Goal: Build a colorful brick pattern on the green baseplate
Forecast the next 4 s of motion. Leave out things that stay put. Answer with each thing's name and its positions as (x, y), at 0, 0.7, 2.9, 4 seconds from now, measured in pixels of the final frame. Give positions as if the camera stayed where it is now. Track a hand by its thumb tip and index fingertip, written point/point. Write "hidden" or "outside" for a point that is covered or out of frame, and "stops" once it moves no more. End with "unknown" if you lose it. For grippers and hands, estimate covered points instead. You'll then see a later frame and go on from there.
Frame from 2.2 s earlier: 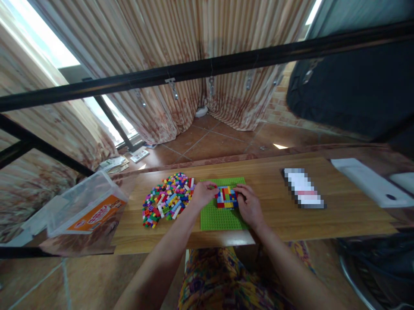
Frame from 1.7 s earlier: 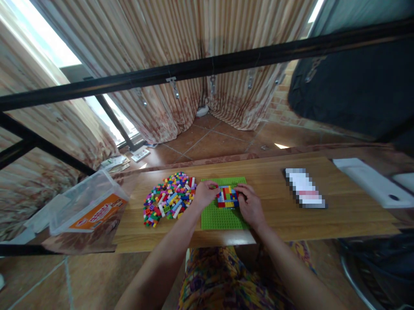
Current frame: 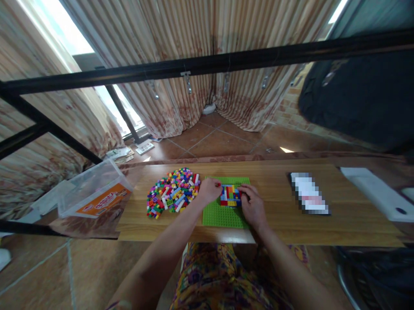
right hand: (244, 194)/(237, 190) (244, 194)/(237, 190) (244, 195)/(237, 191) (224, 220)/(216, 217)

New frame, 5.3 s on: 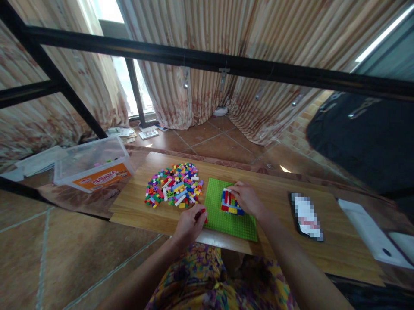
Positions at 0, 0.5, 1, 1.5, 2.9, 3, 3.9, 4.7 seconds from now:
light blue long brick: hidden hidden hidden hidden (223, 201) (223, 205) (214, 207) (215, 200)
white brick: (226, 190) (224, 190) (224, 190) (224, 190) (229, 197) (227, 203) (258, 206) (255, 198)
left hand: (206, 213)/(207, 214) (206, 214)/(208, 215) (207, 214)/(208, 216) (207, 214)/(208, 216) (217, 206)/(216, 214) (223, 212)/(220, 221) (218, 212)/(214, 223) (216, 208)/(212, 217)
right hand: (230, 190)/(226, 195) (228, 191)/(224, 196) (228, 192)/(224, 196) (227, 191)/(226, 197) (228, 201)/(227, 201) (225, 207)/(224, 207) (263, 209)/(260, 210) (258, 200)/(255, 199)

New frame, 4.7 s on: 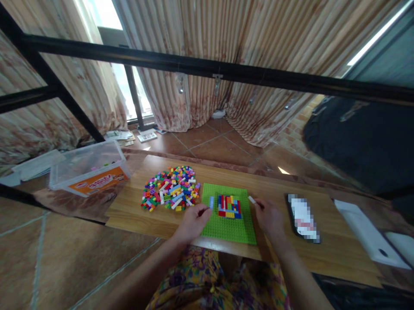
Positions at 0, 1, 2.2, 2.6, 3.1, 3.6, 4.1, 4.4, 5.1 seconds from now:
light blue long brick: (212, 202) (218, 191) (226, 198) (226, 198) hidden hidden hidden hidden hidden
white brick: (252, 200) (256, 202) (256, 202) (256, 202) (256, 202) (256, 201) (230, 197) (224, 198) (225, 198)
left hand: (212, 211)/(208, 220) (214, 194)/(218, 192) (218, 197)/(225, 201) (226, 196)/(222, 202) (227, 198)/(224, 201) (222, 190)/(221, 197) (214, 196)/(219, 196) (218, 195)/(220, 202) (220, 196)/(223, 199)
right hand: (255, 202)/(252, 201) (260, 205)/(257, 204) (260, 205)/(257, 204) (260, 205)/(257, 204) (260, 205)/(257, 204) (261, 205)/(257, 204) (236, 198)/(231, 198) (229, 199)/(225, 200) (228, 199)/(223, 201)

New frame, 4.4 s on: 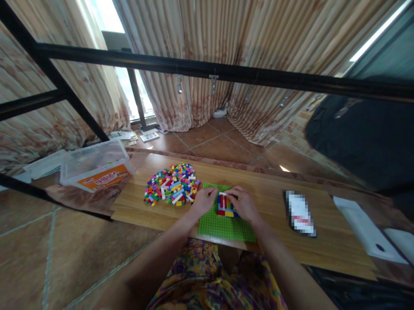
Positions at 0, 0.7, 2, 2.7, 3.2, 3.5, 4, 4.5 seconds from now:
red long brick: hidden hidden (206, 216) (213, 225) (231, 199) (229, 198) stops
left hand: (217, 190)/(219, 198) (219, 192)/(221, 195) (205, 196)/(212, 200) (201, 215)/(206, 211) (216, 198)/(217, 190) (220, 194)/(223, 185) (224, 194)/(225, 187) (224, 195)/(226, 188)
right hand: (228, 194)/(223, 196) (226, 195)/(222, 196) (217, 221)/(212, 215) (216, 234)/(214, 227) (236, 200)/(231, 200) (233, 197)/(228, 198) stops

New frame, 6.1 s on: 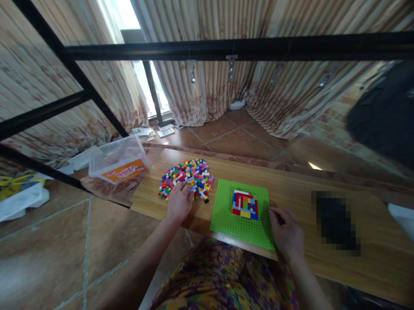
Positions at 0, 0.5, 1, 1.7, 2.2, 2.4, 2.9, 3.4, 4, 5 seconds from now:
white long brick: (182, 184) hidden hidden (228, 196) (223, 197) (211, 193) (207, 193) stops
pale gray-blue brick: hidden hidden hidden hidden hidden hidden (191, 190) (202, 189) (233, 195) (237, 193)

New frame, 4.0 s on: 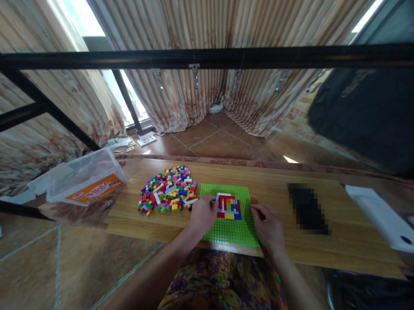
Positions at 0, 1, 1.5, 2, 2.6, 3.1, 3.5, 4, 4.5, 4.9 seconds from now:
pale gray-blue brick: (217, 199) (221, 197) (220, 197) (223, 198) (226, 198) (227, 198) (226, 198) stops
small purple brick: hidden hidden hidden hidden hidden hidden hidden hidden (180, 199) (200, 207)
left hand: (216, 202)/(218, 203) (225, 201)/(226, 194) (225, 200)/(226, 196) (227, 207)/(227, 204) (229, 199)/(232, 196) (229, 200)/(229, 201) (209, 217)/(212, 214) (172, 218)/(178, 213) (175, 217)/(179, 214) (177, 218)/(179, 212)
right hand: (253, 209)/(250, 209) (253, 209)/(250, 209) (252, 209)/(248, 209) (253, 210)/(250, 209) (244, 198)/(242, 199) (242, 199)/(242, 201) (227, 201)/(226, 197) (188, 207)/(186, 204) (179, 197)/(179, 200) (201, 208)/(200, 210)

